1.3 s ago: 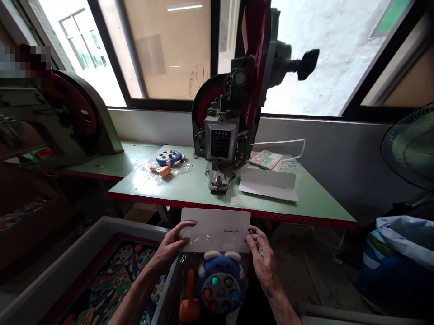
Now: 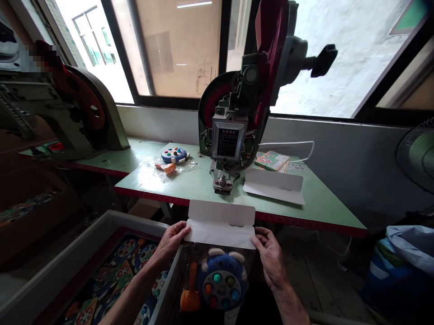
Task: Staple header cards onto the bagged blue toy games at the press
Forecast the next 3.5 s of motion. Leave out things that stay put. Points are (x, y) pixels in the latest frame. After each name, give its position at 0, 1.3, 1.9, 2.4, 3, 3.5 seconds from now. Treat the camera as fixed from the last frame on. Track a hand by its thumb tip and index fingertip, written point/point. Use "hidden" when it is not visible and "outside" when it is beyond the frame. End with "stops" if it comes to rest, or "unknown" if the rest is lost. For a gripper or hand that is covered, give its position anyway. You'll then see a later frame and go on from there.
bagged blue toy game with orange hammer: (220, 283) (220, 280) (233, 218) (238, 212) (225, 208) (223, 208)
printed folding header card: (220, 225) (219, 231) (237, 181) (241, 176) (223, 171) (222, 171)
left hand: (193, 226)/(193, 231) (191, 234)/(195, 230) (214, 180)/(209, 179) (217, 172)/(210, 172) (202, 170)/(193, 171) (200, 170)/(197, 173)
right hand: (252, 234)/(255, 230) (249, 236)/(251, 235) (264, 188)/(269, 189) (264, 180)/(269, 182) (249, 176)/(253, 177) (246, 175)/(251, 176)

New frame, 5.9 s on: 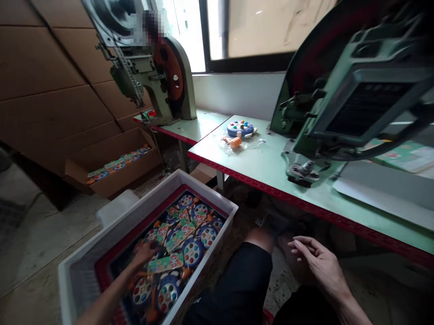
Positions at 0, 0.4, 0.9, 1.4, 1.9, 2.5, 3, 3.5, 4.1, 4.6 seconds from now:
bagged blue toy game with orange hammer: hidden hidden hidden hidden hidden hidden outside (316, 295) (288, 286) (276, 279)
printed folding header card: hidden (391, 187) (387, 184) (420, 226) (318, 268) (344, 281) (427, 309) (324, 265) (299, 254) (279, 233)
left hand: (170, 248)/(168, 246) (223, 230)/(225, 231) (266, 233)/(269, 233) (341, 213)/(352, 208) (298, 248)/(301, 249) (322, 269)/(334, 269) outside/(399, 317) (294, 238)/(296, 251) (266, 227)/(271, 247) (248, 217)/(252, 225)
right hand: (297, 239)/(295, 239) (420, 186)/outside outside/(418, 187) outside unknown

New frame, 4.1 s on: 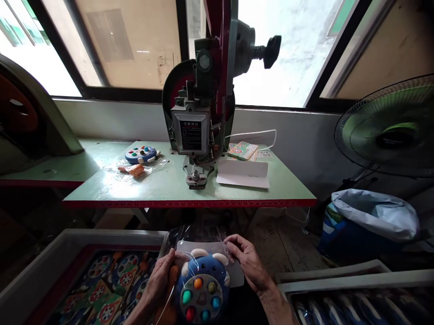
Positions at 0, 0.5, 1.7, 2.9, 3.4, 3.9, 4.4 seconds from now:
bagged blue toy game with orange hammer: (201, 291) (194, 293) (187, 294) (187, 296) (189, 294) (187, 246) (203, 210)
printed folding header card: (207, 253) (193, 244) (193, 232) (191, 240) (192, 238) (196, 214) (210, 173)
left hand: (175, 248)/(188, 263) (160, 249)/(171, 252) (158, 242)/(162, 241) (156, 244)/(159, 235) (157, 249)/(165, 241) (164, 222)/(165, 221) (185, 173)/(181, 171)
right hand: (228, 241)/(225, 243) (223, 239)/(221, 238) (220, 234)/(222, 235) (223, 235)/(223, 231) (221, 237)/(221, 233) (228, 212)/(233, 212) (233, 174)/(240, 175)

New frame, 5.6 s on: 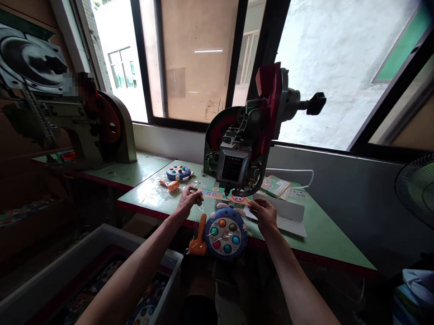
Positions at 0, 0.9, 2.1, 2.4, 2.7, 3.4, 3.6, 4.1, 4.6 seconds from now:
bagged blue toy game with orange hammer: (223, 234) (205, 232) outside outside hidden hidden hidden hidden hidden
printed folding header card: (224, 196) (204, 193) outside outside hidden hidden hidden hidden hidden
printed folding header card: hidden hidden hidden hidden (271, 214) (269, 207) (277, 214) (253, 322) (251, 317)
right hand: (250, 200)/(255, 201) (228, 209)/(225, 213) (212, 292)/(212, 297) (223, 283)/(225, 287) (280, 215)/(287, 205) (291, 203)/(289, 203) (301, 213)/(295, 214) outside outside

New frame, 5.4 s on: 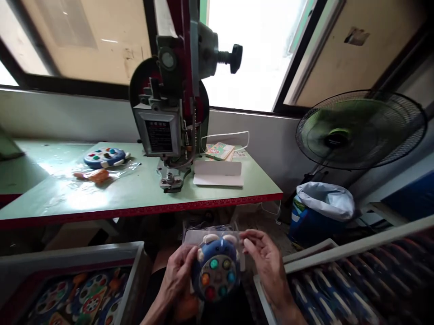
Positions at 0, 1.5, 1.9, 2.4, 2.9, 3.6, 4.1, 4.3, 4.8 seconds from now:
bagged blue toy game with orange hammer: (216, 272) (174, 304) (178, 300) (174, 297) (172, 302) (173, 296) (175, 296) (176, 293) (180, 221)
printed folding header card: (212, 237) (162, 246) (171, 241) (169, 232) (167, 237) (168, 241) (168, 242) (169, 240) (185, 186)
left hand: (198, 249)/(202, 260) (125, 267)/(132, 251) (135, 257)/(139, 255) (126, 251)/(135, 251) (122, 254)/(127, 237) (125, 264)/(135, 250) (125, 264)/(135, 250) (128, 260)/(136, 252) (153, 191)/(153, 190)
right hand: (244, 240)/(243, 234) (199, 236)/(196, 241) (201, 236)/(201, 238) (200, 232)/(203, 237) (197, 236)/(198, 217) (198, 235)/(198, 231) (198, 235)/(198, 229) (199, 233)/(200, 228) (210, 188)/(216, 185)

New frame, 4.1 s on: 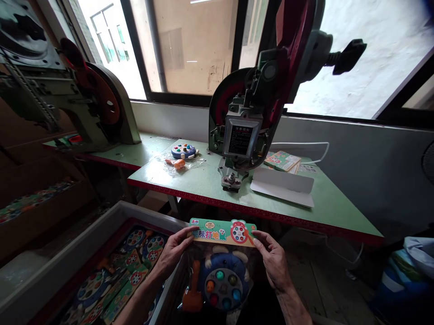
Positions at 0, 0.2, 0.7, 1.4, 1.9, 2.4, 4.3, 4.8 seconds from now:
bagged blue toy game with orange hammer: (222, 283) (224, 281) (239, 218) (245, 211) (227, 204) (221, 205) outside hidden
printed folding header card: (222, 232) (224, 231) (248, 187) (251, 175) (230, 169) (224, 168) (74, 308) hidden
left hand: (193, 235)/(198, 227) (196, 233)/(199, 229) (220, 184)/(219, 183) (225, 170)/(222, 168) (208, 166)/(203, 166) (201, 167)/(194, 169) (146, 294)/(147, 288) (184, 258)/(186, 256)
right hand: (254, 238)/(252, 233) (255, 237)/(254, 232) (275, 196)/(279, 194) (276, 181)/(278, 181) (257, 174)/(260, 175) (247, 184)/(244, 186) (271, 215)/(274, 212) (288, 183)/(288, 171)

